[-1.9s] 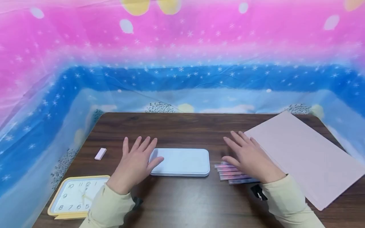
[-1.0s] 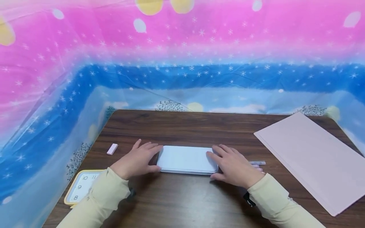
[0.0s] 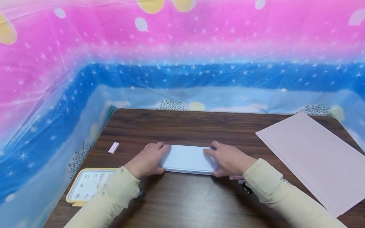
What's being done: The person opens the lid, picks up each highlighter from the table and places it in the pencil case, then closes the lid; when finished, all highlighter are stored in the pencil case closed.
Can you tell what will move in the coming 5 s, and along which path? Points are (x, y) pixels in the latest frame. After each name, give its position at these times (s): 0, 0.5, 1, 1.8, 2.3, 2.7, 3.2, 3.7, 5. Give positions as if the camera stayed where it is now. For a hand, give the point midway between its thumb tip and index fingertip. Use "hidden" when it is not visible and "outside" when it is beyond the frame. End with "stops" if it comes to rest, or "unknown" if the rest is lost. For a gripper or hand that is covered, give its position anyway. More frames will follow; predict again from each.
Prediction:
pale blue pencil case: (188, 159) (190, 160) (190, 159) (190, 154) (190, 152) stops
pale lavender highlighter: (239, 165) (239, 165) (239, 165) (239, 165) (239, 165) (239, 165) (239, 165) (239, 165) (248, 160)
left hand: (166, 156) (165, 158) (167, 155) (163, 149) stops
right hand: (203, 161) (204, 160) (205, 155) (205, 130) (206, 127) (206, 127) (206, 127) (232, 140) (246, 157)

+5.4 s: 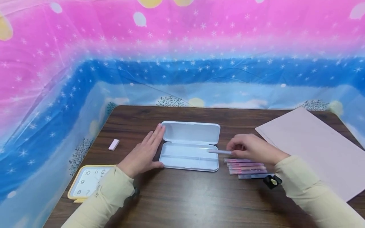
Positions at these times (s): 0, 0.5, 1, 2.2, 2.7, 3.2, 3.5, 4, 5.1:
pale lavender highlighter: (225, 153) (199, 154) (196, 154) stops
pink and purple highlighter: (241, 161) (241, 161) (241, 161) (241, 161) (241, 161) (242, 160) (242, 160) (241, 160) (214, 153)
right hand: (224, 151) (200, 151) (197, 151) (213, 150) (238, 149) (245, 156) (244, 157) (241, 156) (212, 151)

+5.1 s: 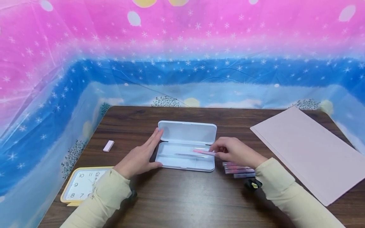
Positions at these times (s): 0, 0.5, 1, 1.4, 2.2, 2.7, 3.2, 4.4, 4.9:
pink and purple highlighter: (209, 153) (190, 153) (189, 152) stops
pink highlighter: (230, 164) (230, 164) (230, 164) (230, 164) (230, 164) (240, 164) (237, 159) (217, 151) (195, 153)
right hand: (208, 151) (190, 150) (189, 151) (200, 151) (237, 152) (237, 158) (234, 157) (213, 149) (196, 151)

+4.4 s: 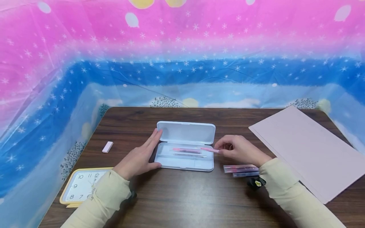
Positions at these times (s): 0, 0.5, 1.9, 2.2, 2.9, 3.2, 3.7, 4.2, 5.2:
pink highlighter: (216, 151) (194, 153) (186, 153) (185, 152) (189, 152) stops
pink and peach highlighter: (241, 167) (241, 167) (241, 167) (241, 167) (241, 167) (241, 167) (241, 167) (239, 163) (237, 156)
right hand: (212, 149) (195, 151) (185, 151) (187, 150) (211, 149) (228, 153) (241, 159) (237, 160) (235, 155)

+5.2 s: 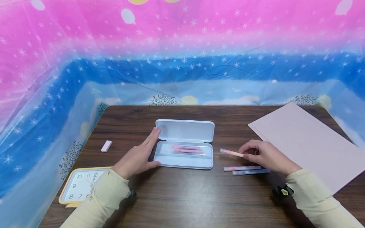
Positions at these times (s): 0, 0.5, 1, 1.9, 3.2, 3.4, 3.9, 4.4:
pink and peach highlighter: (236, 154) (222, 151) (198, 149) (188, 151) stops
right hand: (235, 152) (220, 149) (200, 148) (190, 148) (233, 152) (238, 156) (239, 163) (236, 161)

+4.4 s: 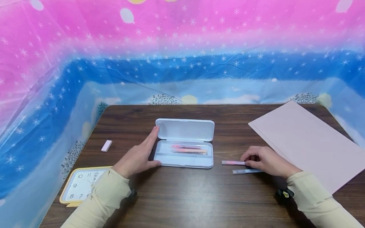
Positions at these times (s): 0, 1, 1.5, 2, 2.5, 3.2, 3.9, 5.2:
pink and lilac highlighter: (238, 163) (220, 154) (192, 151) (176, 156) (172, 160) (174, 158) stops
right hand: (236, 160) (219, 152) (195, 149) (179, 154) (172, 156) (179, 155) (216, 158) (246, 168)

